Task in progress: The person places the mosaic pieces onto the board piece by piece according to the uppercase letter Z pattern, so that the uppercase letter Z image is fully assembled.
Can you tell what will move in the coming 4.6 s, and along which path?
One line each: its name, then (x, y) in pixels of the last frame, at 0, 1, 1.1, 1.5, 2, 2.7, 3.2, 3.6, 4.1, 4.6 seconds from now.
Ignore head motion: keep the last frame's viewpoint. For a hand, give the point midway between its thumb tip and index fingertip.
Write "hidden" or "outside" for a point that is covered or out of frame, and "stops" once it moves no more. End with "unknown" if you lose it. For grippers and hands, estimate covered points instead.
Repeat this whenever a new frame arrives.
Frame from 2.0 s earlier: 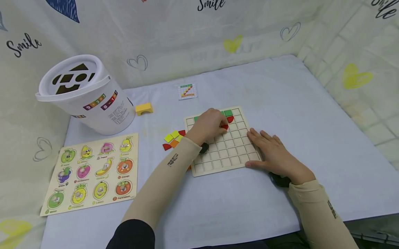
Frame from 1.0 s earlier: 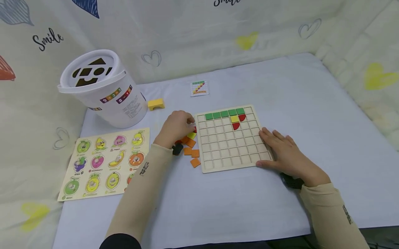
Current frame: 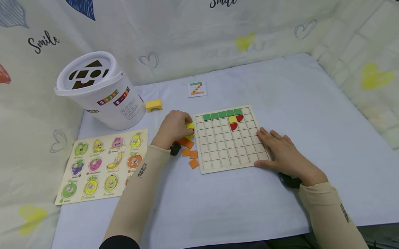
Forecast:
yellow square tile: (190, 126) (226, 128) stops
red quarter-circle tile: (193, 130) (193, 130) (193, 130) (192, 130) (191, 130) (189, 128) (188, 127) (188, 128) (189, 128) (214, 132)
left hand: (197, 127) (232, 130) (233, 130) (223, 126) (198, 130) (195, 131) (193, 128) (195, 129) (197, 130) (222, 135)

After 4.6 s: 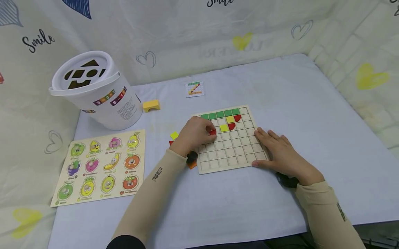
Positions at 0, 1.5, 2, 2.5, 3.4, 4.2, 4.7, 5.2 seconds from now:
red quarter-circle tile: (213, 132) (225, 136) stops
yellow square tile: (175, 136) hidden (174, 133) (174, 135) (207, 135) (218, 138) stops
left hand: (220, 135) (209, 132) (183, 134) (179, 136) (214, 136) (224, 140) (200, 135) (180, 143)

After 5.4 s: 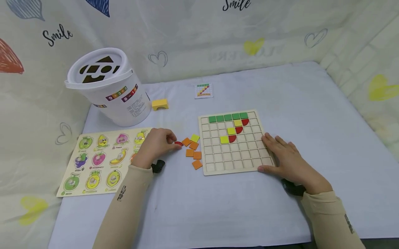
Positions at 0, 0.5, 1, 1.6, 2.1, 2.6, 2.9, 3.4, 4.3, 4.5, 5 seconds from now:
red quarter-circle tile: (178, 143) (176, 140) (175, 138) (201, 141) (224, 147) stops
yellow square tile: (195, 138) (195, 138) (195, 138) (195, 138) (195, 138) (195, 138) (195, 138) (195, 138) (193, 135) (192, 135) (209, 144)
left hand: (184, 145) (185, 142) (183, 139) (208, 144) (231, 148) (232, 150) (224, 146) (202, 141) (196, 138) (197, 137) (215, 147)

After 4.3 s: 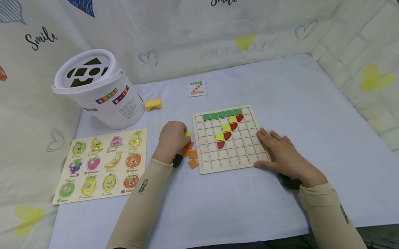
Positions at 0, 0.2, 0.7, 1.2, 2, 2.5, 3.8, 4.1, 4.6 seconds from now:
yellow square tile: (188, 134) (187, 135) (204, 143) (213, 146) stops
orange square tile: (181, 141) (181, 141) (181, 141) (181, 141) (180, 141) (176, 140) (214, 154) stops
left hand: (191, 137) (192, 136) (210, 145) (220, 147) (190, 144) (184, 140) (221, 156) (212, 151) (196, 146)

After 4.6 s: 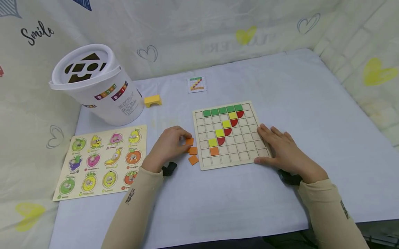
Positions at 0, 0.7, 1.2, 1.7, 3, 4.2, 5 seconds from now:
orange square tile: (190, 142) (189, 139) (204, 144) (223, 149) stops
orange square tile: (185, 149) (185, 149) (185, 149) (185, 149) (185, 148) (193, 144) (232, 147)
left hand: (196, 142) (196, 139) (212, 145) (230, 151) (191, 147) (199, 146) (236, 149)

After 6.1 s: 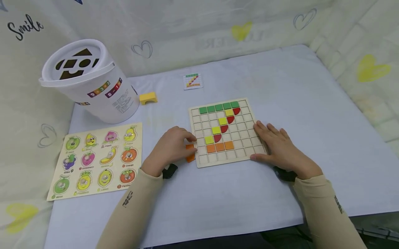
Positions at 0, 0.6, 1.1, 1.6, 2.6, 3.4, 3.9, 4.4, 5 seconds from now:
orange square tile: (190, 147) (189, 148) (189, 145) (212, 147) (238, 143) stops
left hand: (202, 147) (194, 148) (193, 146) (219, 147) (243, 145) (212, 144) (196, 157) stops

